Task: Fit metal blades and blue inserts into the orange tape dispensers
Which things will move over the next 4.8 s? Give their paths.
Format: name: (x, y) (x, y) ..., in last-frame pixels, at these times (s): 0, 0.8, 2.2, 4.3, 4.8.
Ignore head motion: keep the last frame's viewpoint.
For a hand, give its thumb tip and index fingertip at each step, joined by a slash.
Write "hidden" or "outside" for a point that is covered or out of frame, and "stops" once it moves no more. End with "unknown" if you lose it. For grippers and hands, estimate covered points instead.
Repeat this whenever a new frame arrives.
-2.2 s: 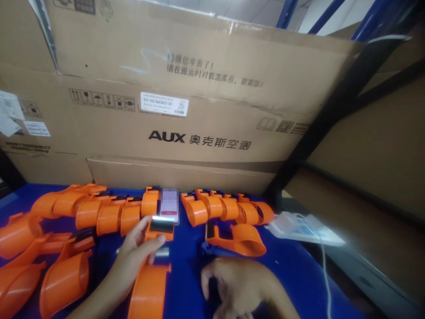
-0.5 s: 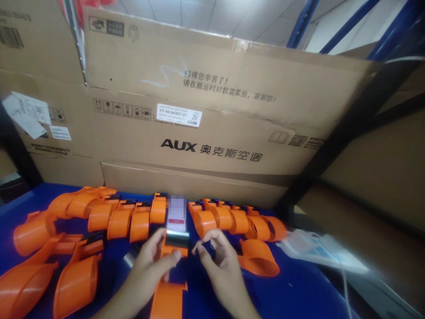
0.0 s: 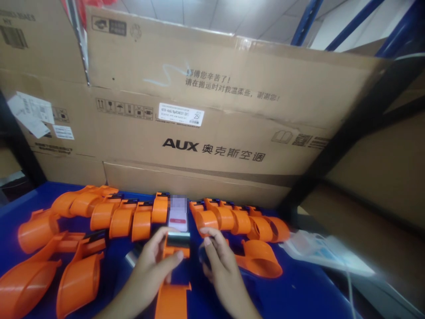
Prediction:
orange tape dispenser: (173, 292) (173, 291) (172, 292) (149, 278) (165, 289)
blue plastic insert: (205, 254) (200, 243) (187, 254) (149, 223) (163, 239)
left hand: (185, 248)/(182, 233) (183, 243)/(181, 234) (183, 245)/(180, 233) (149, 218)/(167, 225) (163, 229)/(171, 225)
right hand: (204, 236)/(200, 234) (204, 240)/(202, 238) (194, 256)/(196, 262) (175, 278)/(180, 296) (201, 243)/(210, 262)

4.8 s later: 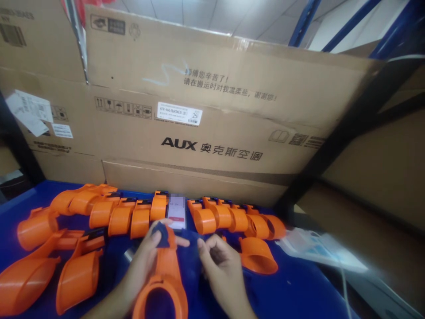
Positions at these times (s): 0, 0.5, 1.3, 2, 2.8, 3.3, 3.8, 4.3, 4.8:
orange tape dispenser: (163, 284) (173, 276) (189, 265) (165, 236) (181, 230) (200, 265) (194, 260) stops
blue plastic insert: (161, 236) (169, 237) (181, 239) (187, 249) (186, 249) (196, 234) hidden hidden hidden
right hand: (199, 240)/(207, 258) (195, 245)/(192, 231) (196, 251)/(194, 236) (189, 264)/(194, 231) (190, 261)/(194, 231) unknown

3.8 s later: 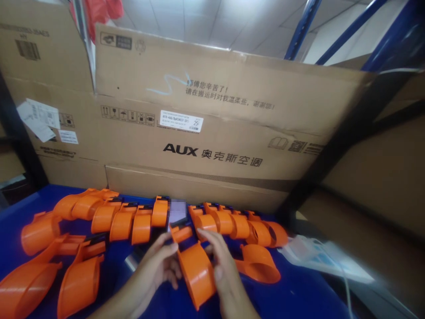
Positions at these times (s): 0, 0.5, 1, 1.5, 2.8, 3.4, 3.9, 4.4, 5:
orange tape dispenser: (195, 268) (194, 271) (194, 269) (187, 275) (188, 283) (188, 283) (188, 283) (188, 283) (190, 290)
orange tape dispenser: (31, 282) (31, 282) (31, 282) (31, 282) (31, 282) (31, 282) hidden hidden (191, 304)
left hand: (181, 240)/(184, 234) (181, 243)/(180, 234) (179, 245)/(177, 236) (175, 243)/(175, 237) outside outside/(162, 302) unknown

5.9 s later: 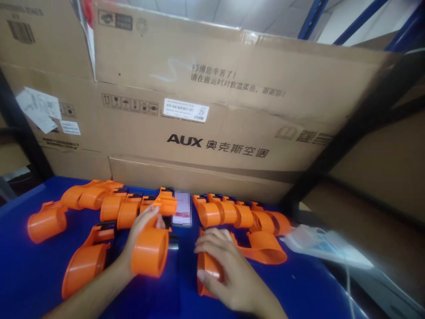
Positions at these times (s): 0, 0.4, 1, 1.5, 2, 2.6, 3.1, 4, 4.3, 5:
orange tape dispenser: (209, 269) (217, 263) stops
orange tape dispenser: (151, 245) (138, 248) (140, 252) (142, 252) (147, 259) (148, 261) (151, 262) (167, 266) stops
metal blade: (173, 246) (173, 246) (173, 246) (173, 246) hidden hidden (197, 207) (202, 212) stops
left hand: (161, 206)/(157, 221) (147, 198)/(148, 223) (148, 202)/(154, 223) (153, 202)/(156, 225) (159, 208)/(160, 225) (161, 210)/(160, 223) (162, 210)/(163, 216) (173, 218)/(173, 213) stops
right hand: (201, 272)/(196, 255) (189, 294)/(179, 279) (160, 291)/(156, 264) (162, 288)/(165, 250) (189, 272)/(174, 244) (184, 264)/(173, 258) (203, 215)/(199, 207) (206, 214)/(202, 208) (207, 216)/(204, 210) (207, 217)/(205, 222)

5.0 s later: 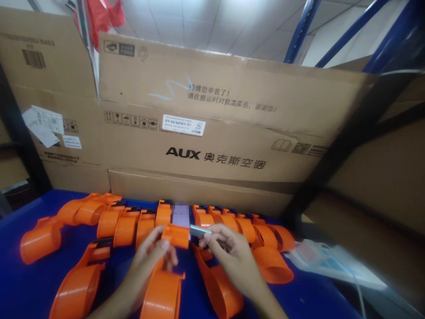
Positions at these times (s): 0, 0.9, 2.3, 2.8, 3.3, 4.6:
orange tape dispenser: (163, 288) (163, 289) (171, 298) (140, 276) (145, 280) (176, 302)
metal blade: (201, 231) (194, 231) (187, 236) (155, 210) (160, 215) (181, 238)
left hand: (169, 234)/(170, 228) (172, 237)/(174, 229) (177, 247)/(182, 236) (143, 222)/(144, 230) (153, 225)/(152, 247) (184, 261)/(184, 239)
right hand: (205, 233)/(204, 239) (209, 233)/(207, 232) (197, 247)/(192, 254) (202, 246)/(196, 237) (180, 290)/(166, 252) (195, 258)/(182, 240)

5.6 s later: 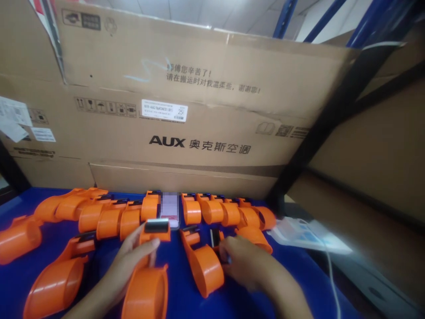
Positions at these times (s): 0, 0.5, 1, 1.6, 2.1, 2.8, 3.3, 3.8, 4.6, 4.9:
orange tape dispenser: (204, 265) (204, 265) (204, 265) (204, 265) (190, 275) (182, 283) (181, 286) (185, 295) (186, 286) (186, 282)
orange tape dispenser: (147, 285) (147, 287) (151, 284) (151, 287) (151, 287) (150, 286) (150, 287) (152, 293) (152, 286) (151, 287)
metal blade: (157, 221) (158, 222) (161, 223) (162, 224) (162, 225) (162, 223) (163, 225) (172, 235) (167, 229) (168, 229)
black plastic blade clip: (157, 228) (157, 229) (160, 231) (161, 232) (162, 233) (161, 231) (162, 233) (170, 243) (166, 237) (166, 237)
left hand: (161, 239)/(157, 235) (163, 240)/(159, 235) (163, 240)/(162, 229) (164, 242)/(163, 228) (164, 241)/(165, 229) (163, 239)/(165, 230) (164, 240)/(166, 231) (171, 249)/(174, 240) (169, 243)/(170, 235) (169, 244)/(170, 236)

